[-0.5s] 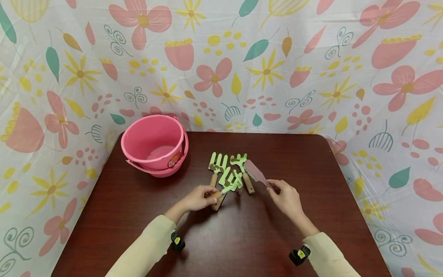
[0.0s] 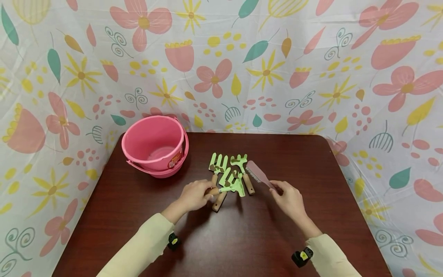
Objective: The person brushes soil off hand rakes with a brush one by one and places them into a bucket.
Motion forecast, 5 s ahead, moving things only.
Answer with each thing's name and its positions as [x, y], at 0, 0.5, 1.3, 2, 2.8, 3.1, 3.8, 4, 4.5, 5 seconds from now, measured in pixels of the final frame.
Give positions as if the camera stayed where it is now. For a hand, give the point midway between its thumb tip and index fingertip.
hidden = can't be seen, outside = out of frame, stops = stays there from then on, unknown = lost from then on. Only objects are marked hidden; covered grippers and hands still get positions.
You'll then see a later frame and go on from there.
green hand rake with wooden handle: [221, 190] [218, 182] [198, 155] [176, 136] [154, 131] [153, 135] [152, 145] [151, 146] [152, 149] [153, 151]
left hand: [222, 193] [216, 183] [195, 156] [174, 139] [151, 133] [151, 135] [153, 143] [152, 145] [153, 146] [154, 148]

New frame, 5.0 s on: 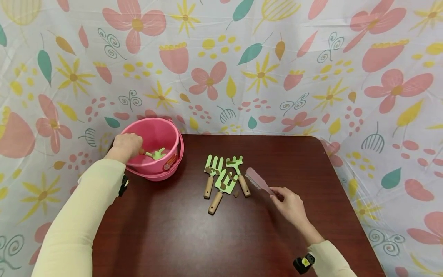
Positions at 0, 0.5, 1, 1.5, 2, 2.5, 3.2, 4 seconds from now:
left hand: [148, 151] [151, 157] [144, 150] [145, 145] [163, 142] [187, 148] [204, 162] [212, 179]

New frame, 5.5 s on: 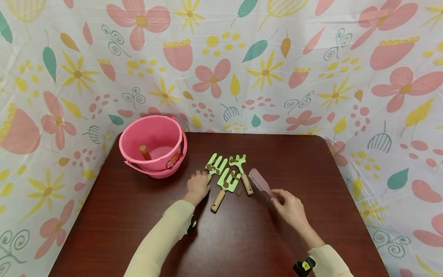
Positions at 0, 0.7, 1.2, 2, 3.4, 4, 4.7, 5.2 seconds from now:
pink brush: [264, 184] [264, 184] [265, 184] [260, 183] [237, 190] [238, 191] [246, 189] [238, 189]
green hand fork with wooden handle: [211, 172] [208, 172] [205, 170] [207, 174] [216, 184] [216, 184] [211, 183] [215, 184]
left hand: [214, 182] [208, 179] [206, 179] [202, 180] [211, 190] [210, 190] [205, 188] [209, 190]
right hand: [279, 195] [280, 196] [281, 196] [276, 193] [255, 195] [257, 195] [266, 193] [257, 194]

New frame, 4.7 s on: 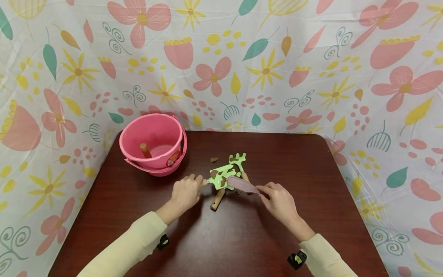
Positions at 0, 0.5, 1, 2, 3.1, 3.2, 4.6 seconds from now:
pink brush: [246, 187] [238, 188] [239, 188] [255, 184] [247, 187] [249, 186] [256, 182]
right hand: [265, 191] [257, 192] [257, 192] [273, 190] [266, 192] [267, 192] [275, 189]

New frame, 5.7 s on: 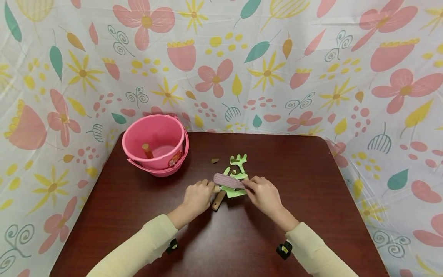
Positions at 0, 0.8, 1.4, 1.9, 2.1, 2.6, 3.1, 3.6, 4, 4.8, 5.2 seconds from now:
pink brush: [233, 182] [239, 182] [241, 182] [243, 183] [243, 183] [244, 183] [235, 182] [238, 183] [240, 183] [251, 179] [250, 178]
green hand fork with wooden handle: [221, 189] [222, 187] [221, 187] [221, 187] [220, 187] [220, 187] [223, 187] [221, 187] [220, 186] [214, 184] [213, 182]
left hand: [217, 191] [217, 191] [216, 190] [215, 190] [215, 190] [215, 190] [217, 190] [216, 190] [216, 189] [208, 189] [207, 188]
right hand: [252, 186] [258, 185] [259, 186] [261, 186] [262, 187] [263, 187] [254, 186] [256, 187] [258, 186] [271, 184] [269, 183]

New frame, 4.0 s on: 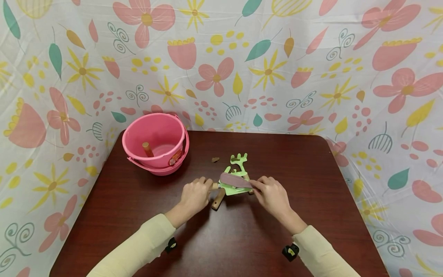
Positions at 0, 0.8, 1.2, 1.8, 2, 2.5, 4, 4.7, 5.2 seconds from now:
pink brush: [240, 182] [252, 178] [250, 177] [235, 182] [239, 180] [246, 178] [260, 172] [248, 173] [240, 175]
green hand fork with wooden handle: [221, 185] [214, 183] [213, 181] [218, 183] [218, 183] [216, 183] [213, 176] [218, 175] [219, 174]
left hand: [216, 188] [209, 188] [207, 187] [212, 188] [213, 188] [210, 188] [215, 187] [223, 189] [227, 187]
right hand: [258, 185] [271, 183] [269, 182] [253, 186] [255, 185] [264, 182] [277, 181] [265, 181] [256, 181]

